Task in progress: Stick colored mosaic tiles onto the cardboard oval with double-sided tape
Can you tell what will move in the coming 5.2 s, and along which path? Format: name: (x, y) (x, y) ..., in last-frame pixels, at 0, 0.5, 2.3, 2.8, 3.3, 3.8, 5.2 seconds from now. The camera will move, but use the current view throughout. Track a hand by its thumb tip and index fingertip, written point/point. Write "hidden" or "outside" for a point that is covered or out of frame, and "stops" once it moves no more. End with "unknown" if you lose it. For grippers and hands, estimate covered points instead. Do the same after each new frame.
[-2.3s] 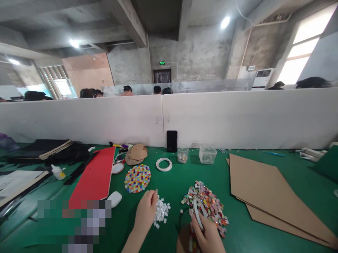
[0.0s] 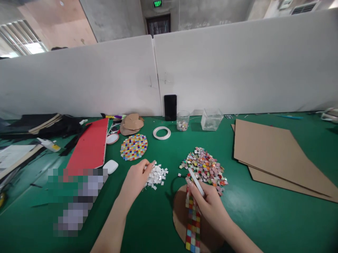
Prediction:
white double-sided tape roll: (196, 182) (196, 183) (197, 183) (197, 182) (196, 183) (196, 184) (189, 185)
left hand: (153, 164)/(149, 172) (150, 162)/(149, 172) (149, 160)/(153, 158) (152, 161)/(157, 156) (153, 163)/(159, 160) (155, 162)/(157, 158) (175, 175)/(180, 172)
right hand: (188, 184)/(193, 200) (188, 185)/(193, 200) (190, 185)/(197, 202) (190, 184)/(197, 200) (189, 185)/(197, 200) (188, 185)/(193, 201) (190, 188)/(186, 211)

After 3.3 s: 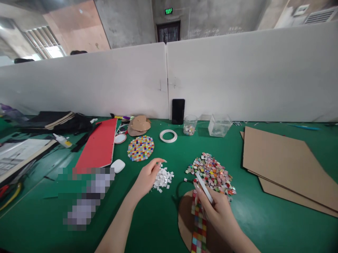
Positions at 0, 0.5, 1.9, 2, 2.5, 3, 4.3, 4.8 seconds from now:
white double-sided tape roll: (204, 188) (204, 189) (197, 190) (199, 199) (198, 187) (190, 192) stops
left hand: (161, 165)/(166, 162) (162, 164)/(164, 160) (183, 178)/(188, 176) (185, 183)/(191, 176) (186, 188)/(192, 175) (179, 173)/(179, 179) (186, 176)/(184, 188) (188, 179)/(182, 187)
right hand: (197, 190)/(204, 206) (196, 190)/(200, 207) (199, 193)/(194, 216) (201, 192)/(195, 211) (202, 190)/(193, 200) (196, 198)/(190, 209) (194, 196)/(190, 207) (194, 195)/(195, 211)

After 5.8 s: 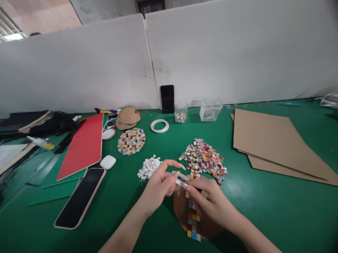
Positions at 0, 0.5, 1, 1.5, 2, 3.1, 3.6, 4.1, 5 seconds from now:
white double-sided tape roll: (183, 181) (183, 182) (182, 183) (193, 183) (195, 182) (201, 176) (203, 175) (208, 177) (207, 177)
left hand: (178, 172)/(181, 170) (174, 171)/(173, 162) (151, 156)/(149, 153) (199, 198)/(189, 166) (199, 199)/(189, 167) (191, 198)/(193, 205) (188, 195)/(192, 202) (187, 199)/(186, 204) (190, 195)/(185, 205)
right hand: (185, 185)/(182, 195) (185, 193)/(183, 203) (188, 192)/(184, 203) (187, 181)/(193, 201) (189, 189)/(195, 214) (192, 177)/(192, 188) (188, 178)/(191, 193) (190, 181)/(190, 198) (192, 183)/(195, 200)

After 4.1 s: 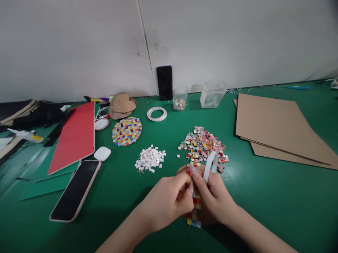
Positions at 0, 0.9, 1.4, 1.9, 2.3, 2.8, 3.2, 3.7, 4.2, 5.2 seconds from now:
left hand: (188, 190)/(186, 195) (191, 186)/(185, 197) (195, 189)/(189, 199) (194, 181)/(194, 203) (194, 187)/(194, 203) (193, 186)/(193, 204) (195, 189)/(193, 201) (192, 186)/(190, 200) (189, 187)/(186, 195) (182, 177)/(182, 186)
right hand: (191, 172)/(190, 189) (193, 174)/(197, 191) (196, 176)/(196, 194) (198, 173)/(200, 199) (197, 173)/(198, 197) (197, 173)/(200, 198) (194, 174)/(196, 194) (192, 173)/(196, 194) (190, 176)/(192, 189) (193, 168)/(196, 191)

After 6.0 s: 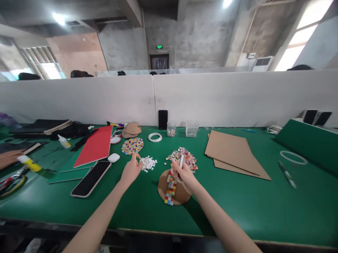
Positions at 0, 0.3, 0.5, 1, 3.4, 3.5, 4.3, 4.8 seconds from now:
white double-sided tape roll: (182, 162) (190, 171) (192, 180) (191, 181) (189, 179) (188, 179) (188, 182) (195, 189)
cardboard oval with a strip of mosaic tiles: (174, 187) (174, 187) (174, 187) (174, 187) (178, 193) (178, 193) (179, 199) (185, 215)
left hand: (142, 162)/(142, 162) (145, 160)/(144, 161) (149, 159)/(147, 162) (174, 173)/(171, 181) (165, 176)/(163, 178) (165, 178)/(162, 179) (164, 182)/(162, 183) (155, 189)/(164, 180)
right hand: (173, 159)/(177, 173) (181, 166)/(177, 182) (185, 170)/(175, 185) (183, 174)/(176, 187) (177, 181)/(177, 176) (175, 182)/(176, 175) (175, 185)/(172, 181) (182, 196)/(178, 194)

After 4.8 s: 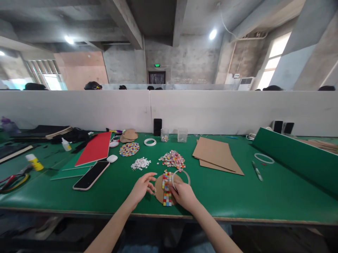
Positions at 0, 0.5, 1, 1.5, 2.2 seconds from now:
white double-sided tape roll: (181, 181) (182, 180) (183, 179) (181, 180) (190, 189)
left hand: (148, 181)/(156, 175) (158, 168)/(166, 161) (175, 183)/(175, 165) (173, 194)/(171, 163) (180, 206)/(176, 213)
right hand: (170, 186)/(167, 186) (171, 185)/(166, 184) (177, 176)/(175, 198) (172, 178)/(172, 190) (181, 196)/(177, 204)

